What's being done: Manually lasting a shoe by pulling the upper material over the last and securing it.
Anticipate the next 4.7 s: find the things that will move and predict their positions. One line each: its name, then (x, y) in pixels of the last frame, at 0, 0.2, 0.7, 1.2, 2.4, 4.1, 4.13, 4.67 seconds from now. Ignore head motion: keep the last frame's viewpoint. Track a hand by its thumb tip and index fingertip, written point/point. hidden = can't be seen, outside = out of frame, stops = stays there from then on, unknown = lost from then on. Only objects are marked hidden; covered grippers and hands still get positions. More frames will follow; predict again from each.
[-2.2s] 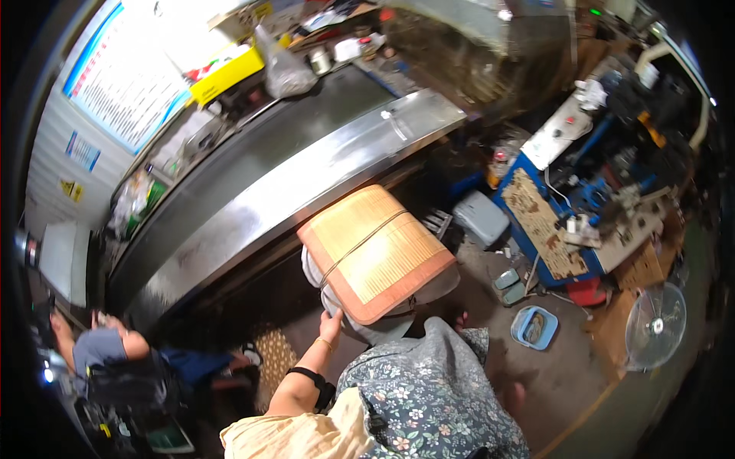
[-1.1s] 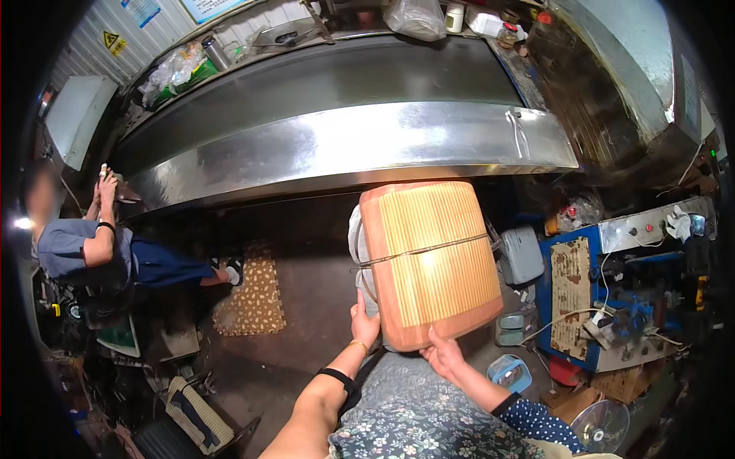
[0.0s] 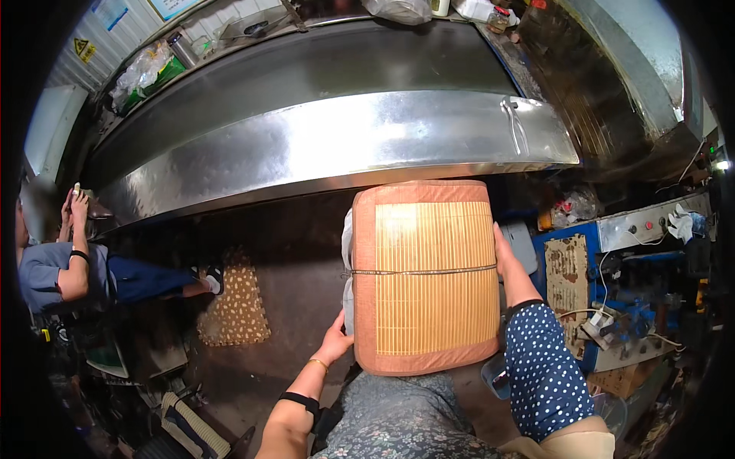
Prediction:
left hand: (363, 332)/(348, 304) (368, 329)/(356, 304) (375, 333)/(371, 321) (367, 337)/(355, 314) (434, 300)/(412, 262) (418, 311)/(411, 280) (416, 321)/(414, 291) (381, 362)/(393, 344)
right hand: (492, 223)/(479, 232) (501, 225)/(486, 230) (421, 259)/(444, 235) (380, 291)/(392, 259) (452, 296)/(470, 273) (482, 416)/(482, 411) (480, 416)/(480, 411) (441, 414)/(442, 408)

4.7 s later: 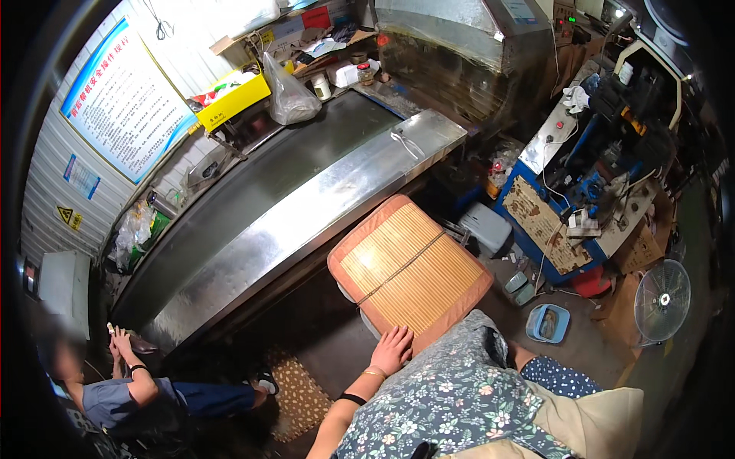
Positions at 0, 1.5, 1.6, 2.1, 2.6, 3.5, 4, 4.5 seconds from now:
left hand: (411, 351)/(411, 332) (400, 398)/(392, 398) (417, 399)/(409, 397) (448, 405)/(440, 404) (450, 357)/(448, 346) (414, 267)/(392, 261) (417, 269)/(394, 262) (401, 277)/(384, 268)
right hand: (499, 376)/(498, 371) (535, 396)/(531, 387) (538, 406)/(535, 397) (534, 428)/(533, 420) (540, 393)/(541, 385) (583, 243)/(576, 244) (563, 227)/(562, 228) (558, 243)/(557, 234)

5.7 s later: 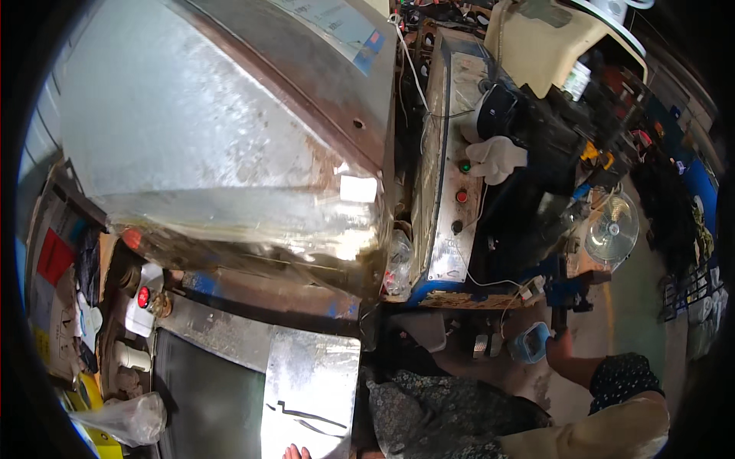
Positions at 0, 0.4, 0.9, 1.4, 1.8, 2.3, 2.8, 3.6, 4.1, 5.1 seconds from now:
right hand: (546, 338)/(556, 327) (546, 346)/(555, 334) (525, 311)/(526, 298) (510, 291)/(515, 277) (544, 291)/(553, 283) (488, 382)/(486, 371) outside (408, 448)/(405, 438) (391, 443)/(395, 441) outside/(390, 428)

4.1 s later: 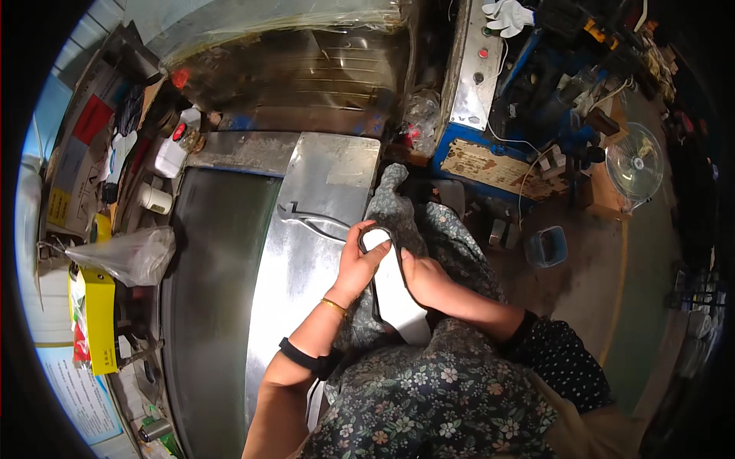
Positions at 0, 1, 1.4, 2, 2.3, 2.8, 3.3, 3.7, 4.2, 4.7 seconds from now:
brown shoe on a last with white insole: (394, 287) (370, 266) (379, 261) (390, 276) (393, 277) (392, 282) (393, 282) (381, 272) (347, 314) (343, 310)
metal lasting pliers: (312, 220) (312, 220) (312, 220) (312, 220) (312, 220) (312, 220) (312, 220) (312, 220) (304, 217) (392, 138)
left hand: (387, 244)/(376, 223) (351, 247)/(352, 253) (348, 257)/(361, 262) (343, 218)/(371, 218) (371, 207)/(391, 214) (383, 228)/(389, 220) (405, 259)/(381, 218) (384, 306)/(364, 268) (347, 347)/(333, 320) (356, 347)/(322, 310)
right hand: (398, 254)/(402, 264) (379, 272)/(399, 240) (390, 265)/(403, 236) (402, 289)/(413, 252) (417, 230)/(408, 220) (393, 217)/(377, 220) (395, 224)/(382, 217) (369, 187)/(356, 196) (319, 235)/(317, 225) (371, 189)/(376, 185)

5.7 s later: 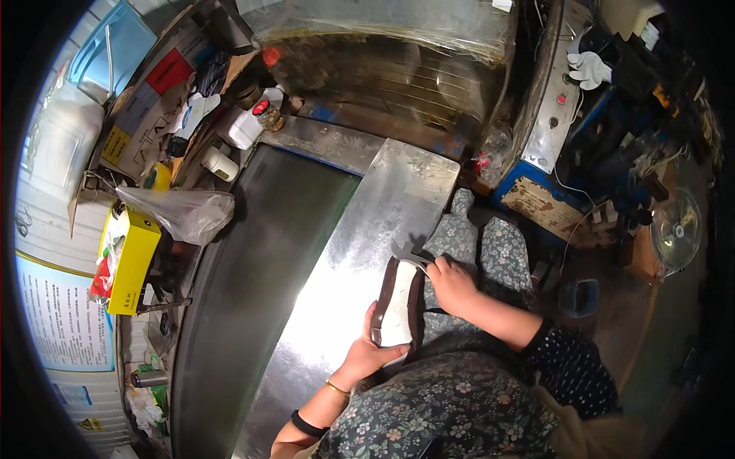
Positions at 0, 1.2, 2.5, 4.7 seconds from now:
brown shoe on a last with white insole: (399, 308) (458, 311) (448, 324) (438, 303)
metal lasting pliers: (417, 260) (491, 308) (504, 283) (488, 299)
left hand: (407, 349)/(376, 304) (455, 324)/(443, 300) (472, 308)/(465, 295) (425, 335)/(427, 295)
right hand: (441, 275)/(439, 267) (494, 333)/(492, 334) (500, 296)/(503, 302) (495, 320)/(498, 327)

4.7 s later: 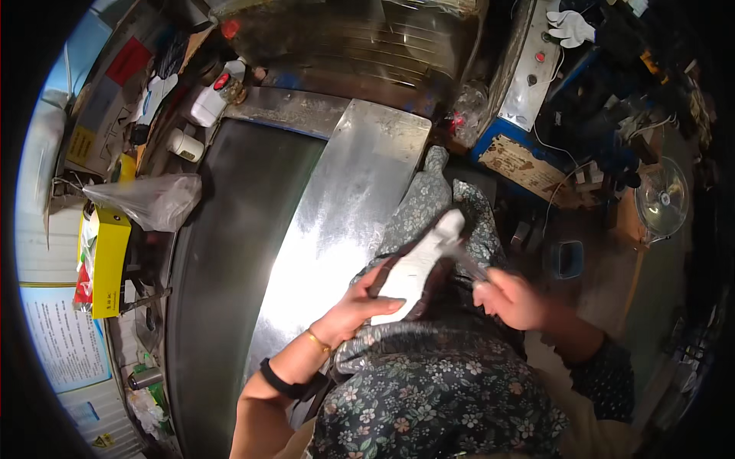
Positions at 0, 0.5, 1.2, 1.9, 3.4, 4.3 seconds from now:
brown shoe on a last with white insole: (417, 270) (375, 224) (373, 277) (368, 279) (461, 286) (449, 283)
metal lasting pliers: (471, 266) (459, 236) (419, 244) (393, 251) (468, 309) (456, 285)
left hand: (403, 306)/(404, 261) (393, 240)/(384, 203) (385, 301)/(350, 259) (385, 296)/(363, 258) (433, 322)/(435, 272) (424, 324)/(410, 279)
right hand: (478, 289)/(482, 295) (464, 263)/(457, 277) (434, 271)/(441, 279) (410, 272)/(422, 271) (485, 325)/(490, 319) (466, 312)/(479, 309)

